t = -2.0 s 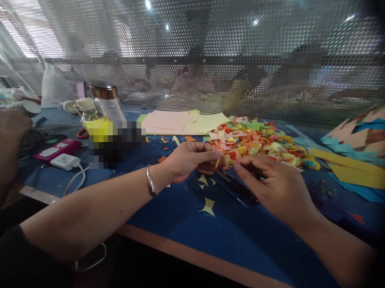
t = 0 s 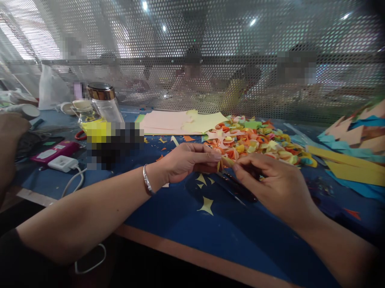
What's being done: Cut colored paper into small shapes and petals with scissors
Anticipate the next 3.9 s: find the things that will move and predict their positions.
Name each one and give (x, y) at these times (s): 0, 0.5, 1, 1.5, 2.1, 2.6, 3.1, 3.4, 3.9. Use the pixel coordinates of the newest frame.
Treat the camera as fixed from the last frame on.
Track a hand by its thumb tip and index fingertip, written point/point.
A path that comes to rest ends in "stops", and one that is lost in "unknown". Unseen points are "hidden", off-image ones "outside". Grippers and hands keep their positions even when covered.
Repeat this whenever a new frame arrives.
left hand: (225, 157)/(216, 159) (225, 155)/(219, 160) (223, 154)/(217, 154) (234, 157)/(225, 157) (234, 157)/(224, 156) (234, 160)/(224, 158) (236, 169)/(222, 157) (232, 163)/(222, 157) (223, 160)/(220, 155)
right hand: (236, 166)/(236, 174) (236, 166)/(236, 173) (234, 166)/(234, 171) (228, 167)/(228, 169) (228, 167)/(229, 168) (230, 165)/(230, 167) (230, 167)/(231, 171) (229, 167)/(229, 170) (228, 167)/(227, 172)

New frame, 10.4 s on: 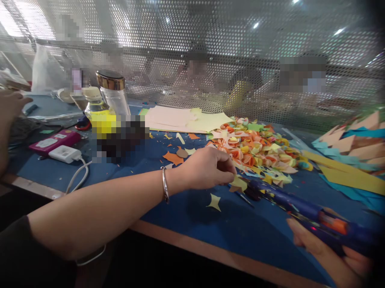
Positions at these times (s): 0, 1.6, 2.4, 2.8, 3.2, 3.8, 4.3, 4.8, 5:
yellow and orange paper petal: (238, 184) (242, 171) (245, 181) (243, 176) (238, 179) (214, 191) stops
left hand: (231, 180)/(233, 180) (238, 173)/(234, 168) (252, 188)/(236, 184) (250, 184)/(232, 181) (237, 157)/(224, 162) (214, 163)/(212, 161) (210, 164)/(212, 146) (230, 164)/(233, 147) (221, 154)/(227, 132)

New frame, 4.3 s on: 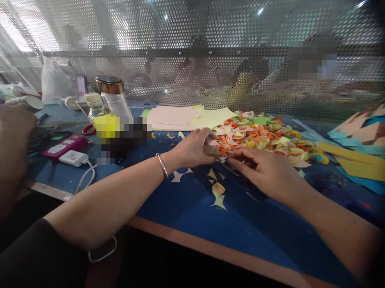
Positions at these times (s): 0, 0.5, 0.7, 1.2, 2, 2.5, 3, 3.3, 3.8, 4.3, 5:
large brown cardboard disc: hidden (236, 151) (241, 149) (229, 165) (220, 167) (218, 168) (215, 171) stops
orange paper piece: (175, 157) (175, 157) (175, 157) (175, 157) (175, 157) (179, 134) (203, 130) (210, 136) (237, 162) (234, 155) (223, 148)
small dark scissors: (241, 176) (241, 176) (241, 176) hidden hidden hidden (244, 170) (246, 171) (256, 167) (250, 154) (247, 153)
left hand: (213, 161)/(215, 143) (234, 161)/(235, 143) (224, 151)/(228, 128) (186, 154)/(185, 149) (180, 162)/(181, 154) (172, 138)/(181, 128) (204, 136)/(199, 126) (212, 134)/(205, 138) (255, 165)/(233, 165) (238, 157)/(230, 158) (235, 149)/(223, 148)
right hand: (229, 160)/(230, 163) (238, 155)/(239, 157) (242, 151)/(246, 159) (231, 161)/(241, 172) (227, 163)/(224, 168) (225, 165)/(223, 169) (233, 173)/(240, 176) (240, 177)/(245, 180) (240, 172)/(244, 174) (236, 164)/(234, 147) (239, 157)/(235, 153)

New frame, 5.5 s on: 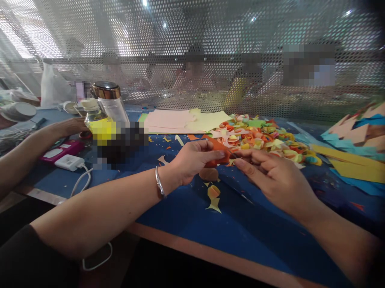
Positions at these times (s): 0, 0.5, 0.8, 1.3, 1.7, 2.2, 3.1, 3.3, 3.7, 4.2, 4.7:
orange paper piece: (217, 152) (218, 153) (219, 153) (219, 154) (219, 155) (219, 156) (220, 157) (221, 158) stops
left hand: (229, 153)/(221, 155) (229, 154)/(220, 156) (228, 153)/(220, 157) (228, 154)/(221, 158) (228, 155)/(222, 159) (231, 156)/(222, 161) (232, 159)/(225, 162) (233, 161)/(226, 164) (237, 162)/(226, 168) (234, 159)/(219, 161) (237, 160)/(223, 163)

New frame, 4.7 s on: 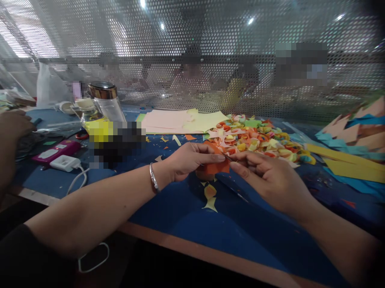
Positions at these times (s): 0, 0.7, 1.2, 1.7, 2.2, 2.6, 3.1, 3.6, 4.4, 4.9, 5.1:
orange paper piece: (216, 160) (216, 160) (217, 163) (218, 163) (219, 164) (219, 166) (221, 168) (221, 169) (221, 171) stops
left hand: (232, 160)/(219, 163) (233, 160)/(220, 163) (234, 163)/(221, 168) (233, 161)/(219, 161) (232, 162)/(221, 162) (233, 162)/(220, 163) (236, 167)/(222, 165) (238, 169)/(223, 167) (242, 171)/(224, 167) (238, 173)/(225, 169) (239, 173)/(225, 169)

